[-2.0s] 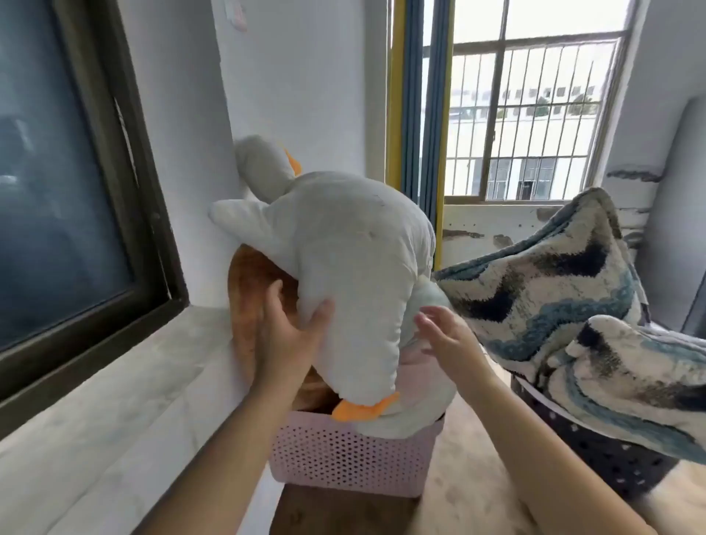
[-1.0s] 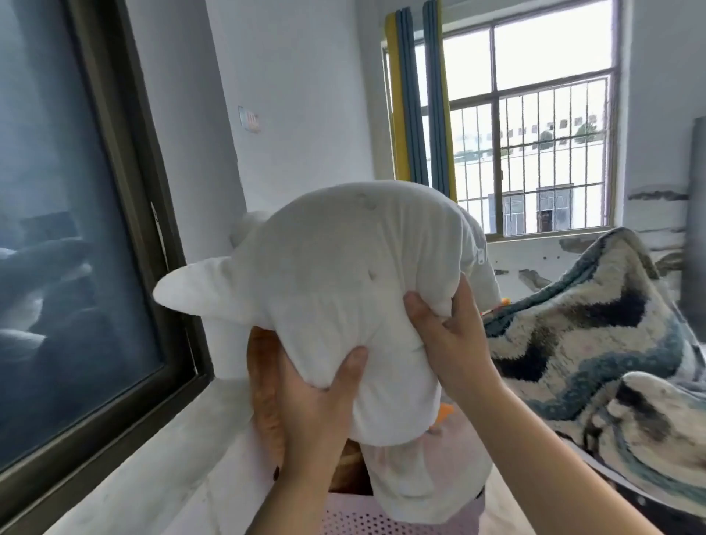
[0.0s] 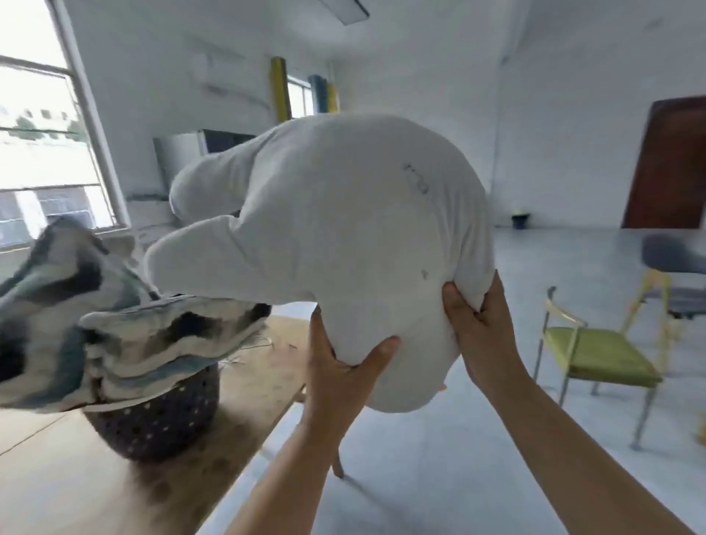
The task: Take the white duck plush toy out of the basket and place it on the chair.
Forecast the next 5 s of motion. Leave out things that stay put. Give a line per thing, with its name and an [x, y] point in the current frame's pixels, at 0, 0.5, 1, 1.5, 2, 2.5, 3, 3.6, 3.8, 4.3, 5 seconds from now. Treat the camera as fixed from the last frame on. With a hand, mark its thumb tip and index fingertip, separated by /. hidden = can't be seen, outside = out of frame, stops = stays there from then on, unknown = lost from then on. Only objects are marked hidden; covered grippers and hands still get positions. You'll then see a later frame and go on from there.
white duck plush toy: [364, 232] [552, 437] [539, 336] [634, 332] [691, 305] [657, 275] [625, 310] [620, 340] [620, 345] [625, 308] [630, 305]
left hand: [401, 355]/[359, 302] [552, 431]/[525, 417] [538, 339]/[524, 333] [627, 328]/[618, 318] [678, 305]/[669, 294] [662, 274]/[648, 266] [650, 309]/[629, 323] [611, 339]/[603, 358] [614, 345]/[599, 361] [635, 314]/[622, 320] [599, 294]/[580, 302]
right hand: [442, 289]/[449, 269] [578, 435]/[581, 440] [559, 338]/[568, 354] [650, 338]/[663, 347] outside [675, 283]/[674, 284] [650, 316]/[648, 321] [591, 328]/[581, 325] [594, 335]/[586, 333] [620, 298]/[622, 297] [633, 298]/[639, 302]

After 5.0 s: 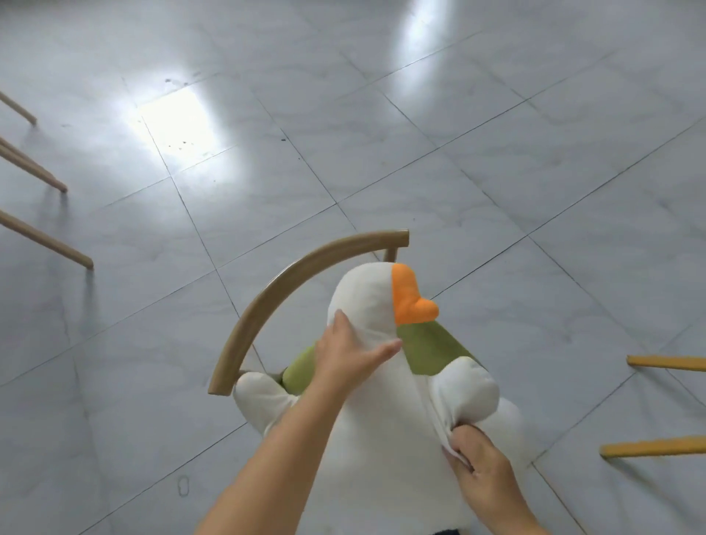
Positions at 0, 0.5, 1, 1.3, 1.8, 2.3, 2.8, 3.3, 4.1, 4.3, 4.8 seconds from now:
white duck plush toy: [386, 441] [514, 446] [452, 430] [376, 428] [349, 417] [364, 363] [336, 332] [343, 326] [356, 318] [351, 325] [342, 332]
left hand: [395, 340]/[342, 313] [497, 364]/[508, 330] [375, 344]/[362, 339] [293, 390]/[297, 376] [321, 448]/[279, 428] [318, 379]/[309, 402] [318, 345]/[286, 323] [336, 359]/[280, 315] [330, 328]/[298, 290] [321, 344]/[293, 303] [326, 351]/[298, 337]
right hand: [434, 438]/[445, 455] [688, 423]/[666, 406] [475, 398]/[478, 407] [371, 395]/[370, 344] [329, 373]/[337, 368] [407, 306]/[424, 328] [359, 334]/[367, 332] [378, 289]/[403, 285] [409, 275]/[412, 288] [401, 284]/[406, 293] [349, 309]/[353, 293]

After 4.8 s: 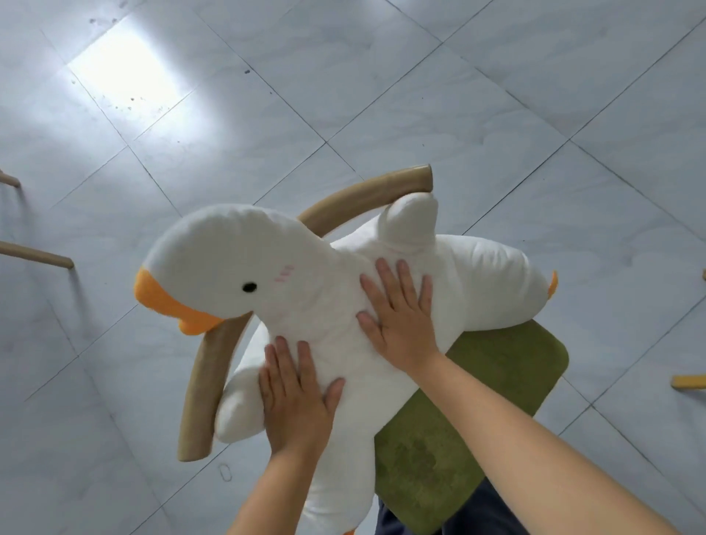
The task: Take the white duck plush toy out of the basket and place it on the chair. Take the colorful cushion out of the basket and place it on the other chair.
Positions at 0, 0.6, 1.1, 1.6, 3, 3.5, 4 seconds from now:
white duck plush toy: [353, 342] [352, 326] [359, 327] [377, 332] stops
left hand: [336, 364]/[296, 343] [376, 478]/[321, 424] [357, 514]/[324, 444] outside unknown
right hand: [358, 301]/[361, 272] [436, 287]/[454, 258] [381, 378]/[405, 331] outside/[344, 520] unknown

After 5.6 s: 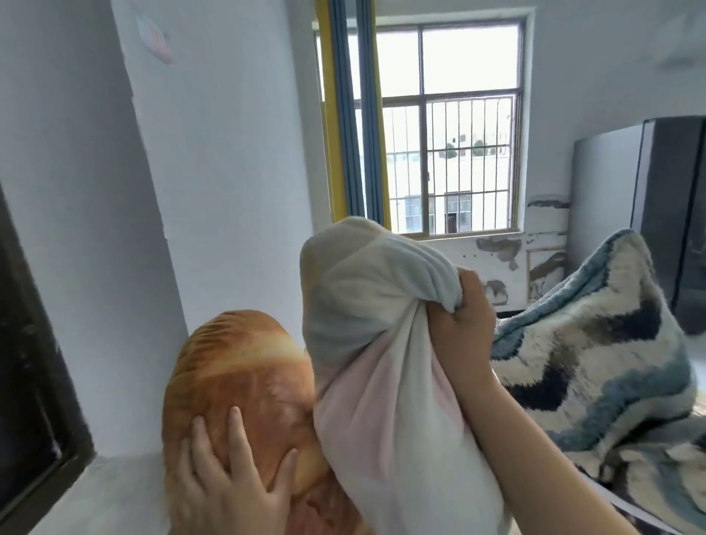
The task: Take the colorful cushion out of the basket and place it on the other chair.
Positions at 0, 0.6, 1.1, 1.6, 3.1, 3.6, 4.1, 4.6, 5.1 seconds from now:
pastel patchwork cushion: [392, 381] outside hidden hidden hidden hidden hidden hidden hidden
right hand: [426, 284]/[433, 292] outside unknown

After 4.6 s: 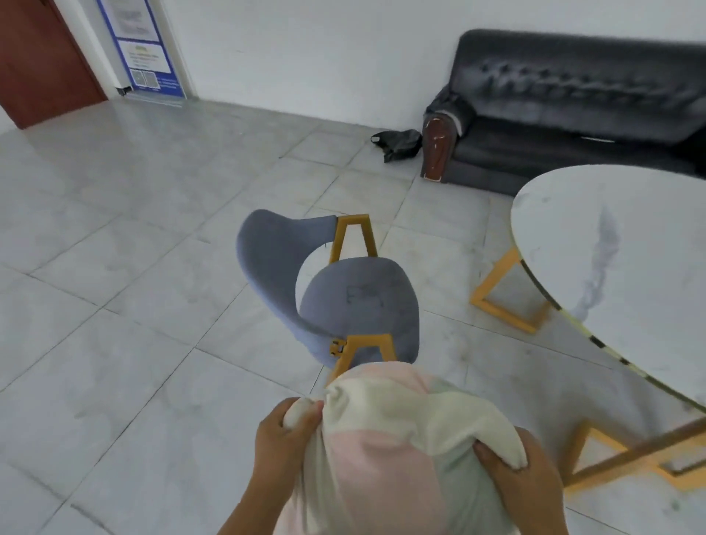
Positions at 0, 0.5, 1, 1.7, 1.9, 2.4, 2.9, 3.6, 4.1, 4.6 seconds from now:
pastel patchwork cushion: [403, 458] [484, 246] [419, 191] [323, 202] [317, 228] [319, 262] [316, 270] [317, 267] [319, 284] [331, 260]
left hand: [324, 400]/[321, 410] [423, 256]/[427, 253] [374, 213]/[375, 217] [288, 207]/[288, 210] [290, 231]/[268, 248] [321, 282]/[312, 302] [316, 297]/[308, 314] [336, 284]/[319, 308] [338, 300]/[326, 326] [386, 286]/[378, 303]
right hand: [460, 444]/[480, 436] [509, 241]/[513, 245] [435, 181]/[433, 185] [313, 192]/[315, 201] [320, 215]/[321, 221] [318, 260]/[316, 262] [317, 267]/[313, 259] [330, 273]/[316, 275] [329, 277]/[309, 272] [367, 250]/[358, 261]

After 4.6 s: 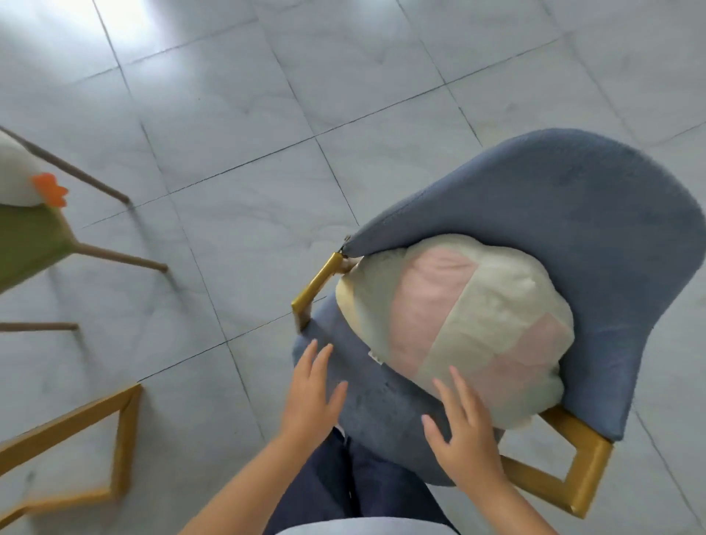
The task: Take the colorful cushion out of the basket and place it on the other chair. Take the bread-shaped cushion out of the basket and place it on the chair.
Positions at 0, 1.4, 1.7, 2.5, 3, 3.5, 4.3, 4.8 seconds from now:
left hand: [343, 376]/[330, 339] outside outside outside outside outside outside outside
right hand: [424, 399]/[429, 382] outside outside outside outside outside outside outside

